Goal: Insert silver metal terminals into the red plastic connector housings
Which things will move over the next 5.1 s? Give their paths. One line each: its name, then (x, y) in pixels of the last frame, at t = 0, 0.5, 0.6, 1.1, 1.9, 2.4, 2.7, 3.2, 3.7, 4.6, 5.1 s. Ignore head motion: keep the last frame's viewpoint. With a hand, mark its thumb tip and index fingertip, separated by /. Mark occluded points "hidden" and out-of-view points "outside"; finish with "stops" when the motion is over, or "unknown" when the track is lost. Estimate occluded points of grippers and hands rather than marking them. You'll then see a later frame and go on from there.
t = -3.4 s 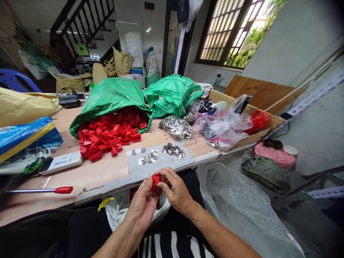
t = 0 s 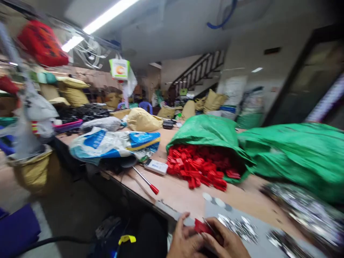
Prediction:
red plastic connector housing: (202, 227) outside outside outside outside outside outside outside outside outside outside
small yellow-handled pick tool: (210, 227) outside outside hidden hidden hidden outside outside outside outside hidden
left hand: (202, 239)/(196, 219) outside outside outside outside outside outside/(222, 256) outside outside outside/(230, 257) outside/(225, 252)
right hand: (203, 234)/(201, 230) outside outside outside outside outside outside outside outside outside (252, 251)/(250, 249)

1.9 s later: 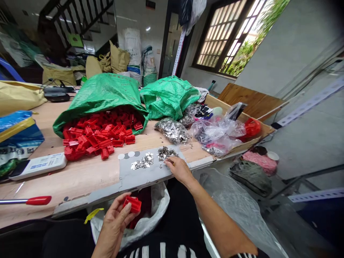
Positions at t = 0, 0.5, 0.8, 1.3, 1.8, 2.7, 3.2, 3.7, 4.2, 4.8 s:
red plastic connector housing: (132, 204) (133, 204) (134, 195) (137, 191) (137, 194) (134, 193) (132, 191) (133, 185) (135, 183) (137, 182)
small yellow-handled pick tool: hidden hidden (167, 165) (151, 188) (157, 184) (157, 166) hidden hidden hidden (167, 158)
left hand: (131, 202)/(129, 193) (132, 202)/(129, 193) (137, 199)/(130, 188) (140, 197)/(137, 183) (141, 199)/(136, 187) (137, 197)/(133, 186) (136, 195)/(131, 185) (133, 185)/(131, 175) (134, 184)/(131, 172) (136, 181)/(131, 169)
right hand: (166, 161)/(165, 165) (162, 167)/(162, 167) (162, 166)/(161, 166) (147, 190)/(145, 191) (148, 187)/(148, 189) (156, 168)/(154, 167) (150, 166)/(149, 165) (152, 164)/(150, 163) (153, 163)/(150, 163) (164, 157)/(162, 157)

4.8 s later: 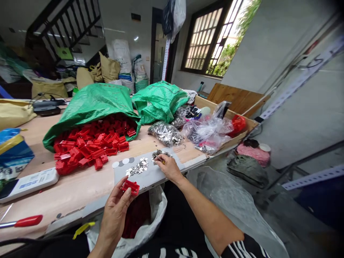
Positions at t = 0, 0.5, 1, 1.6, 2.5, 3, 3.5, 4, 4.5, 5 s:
red plastic connector housing: (131, 188) (136, 181) (138, 185) (139, 187) (129, 183) stops
small yellow-handled pick tool: (160, 161) (156, 175) (153, 188) (153, 184) (143, 182) (140, 184) (139, 183) (138, 184) (138, 186) hidden
left hand: (129, 187)/(125, 176) (136, 182)/(132, 169) (137, 186)/(136, 171) (138, 190)/(138, 176) (133, 187)/(133, 174) (134, 186)/(134, 173) (134, 187)/(134, 177) (134, 186)/(134, 178) (133, 188)/(134, 180) (133, 187)/(136, 176)
right hand: (157, 161)/(156, 160) (148, 179)/(148, 180) (144, 193)/(143, 194) (146, 192)/(149, 189) (144, 184)/(140, 182) (143, 185)/(139, 186) (142, 183)/(139, 185) (140, 184)/(138, 186) stops

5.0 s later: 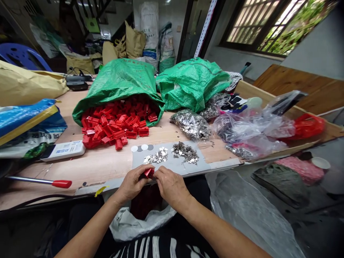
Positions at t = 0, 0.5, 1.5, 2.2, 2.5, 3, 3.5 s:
red plastic connector housing: (149, 173) (146, 175) (147, 192) hidden hidden hidden hidden
red plastic connector housing: (119, 144) (119, 144) (119, 144) (119, 144) (118, 145) (122, 158) (137, 194)
small yellow-handled pick tool: hidden hidden hidden hidden hidden (131, 158) (152, 189)
left hand: (151, 178)/(155, 168) (150, 179)/(152, 171) (142, 183)/(145, 185) (141, 194)/(141, 186) (139, 194)/(141, 188) (134, 195)/(134, 190) (140, 196)/(140, 186)
right hand: (159, 177)/(154, 178) (158, 181)/(154, 178) (155, 186)/(148, 189) (138, 178)/(137, 169) (122, 153)/(116, 145) (123, 162)/(123, 163) (145, 191)/(144, 190)

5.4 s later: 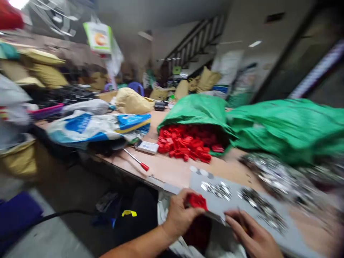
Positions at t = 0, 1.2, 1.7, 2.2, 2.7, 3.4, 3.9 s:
red plastic connector housing: (197, 202) (213, 218) (214, 220) (214, 220) (214, 220) (216, 225) (217, 225)
small yellow-handled pick tool: hidden (229, 230) (225, 228) (240, 229) (234, 230) stops
left hand: (208, 211)/(201, 198) (213, 223)/(213, 212) (213, 223)/(215, 215) (213, 225)/(212, 213) (213, 226)/(212, 212) (211, 225)/(216, 217) (213, 227)/(216, 217)

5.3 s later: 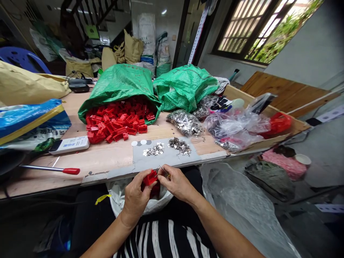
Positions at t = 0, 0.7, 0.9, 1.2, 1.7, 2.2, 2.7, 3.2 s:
right hand: (159, 176)/(160, 179) (159, 175)/(160, 178) (159, 176)/(160, 179) (159, 174)/(162, 176) (157, 179)/(162, 179) (155, 174)/(158, 171) (155, 175)/(157, 173) (158, 180)/(158, 174)

